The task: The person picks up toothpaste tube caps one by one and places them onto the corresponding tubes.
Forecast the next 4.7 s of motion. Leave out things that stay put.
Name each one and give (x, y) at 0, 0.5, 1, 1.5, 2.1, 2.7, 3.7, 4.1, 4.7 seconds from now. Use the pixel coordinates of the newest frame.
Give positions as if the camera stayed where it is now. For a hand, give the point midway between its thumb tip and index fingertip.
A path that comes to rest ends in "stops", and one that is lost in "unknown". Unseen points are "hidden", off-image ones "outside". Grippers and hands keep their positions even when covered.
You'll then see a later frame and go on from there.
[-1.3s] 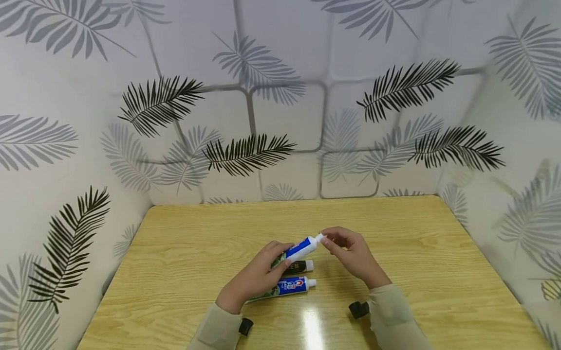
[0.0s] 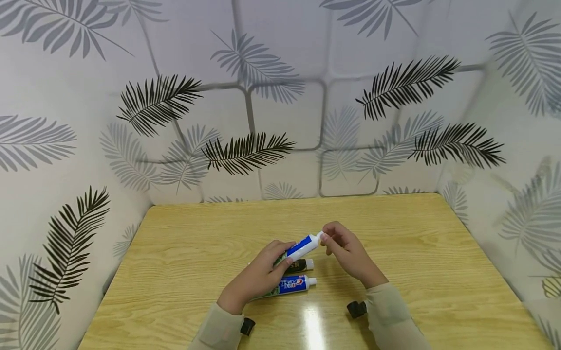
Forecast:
small white toothpaste cap: (321, 235) (322, 237) (322, 236) (322, 236) (324, 238) (324, 239) (327, 245) stops

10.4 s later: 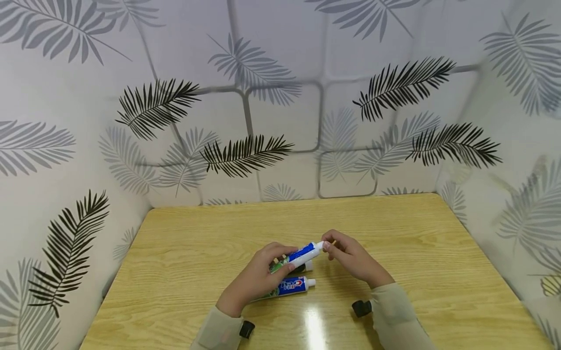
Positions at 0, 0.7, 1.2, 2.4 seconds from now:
blue, white and green toothpaste tube: (295, 259) (294, 258) (294, 257) (276, 250)
small white toothpaste cap: (321, 245) (321, 244) (320, 244) (299, 240)
left hand: (298, 251) (298, 250) (297, 250) (280, 244)

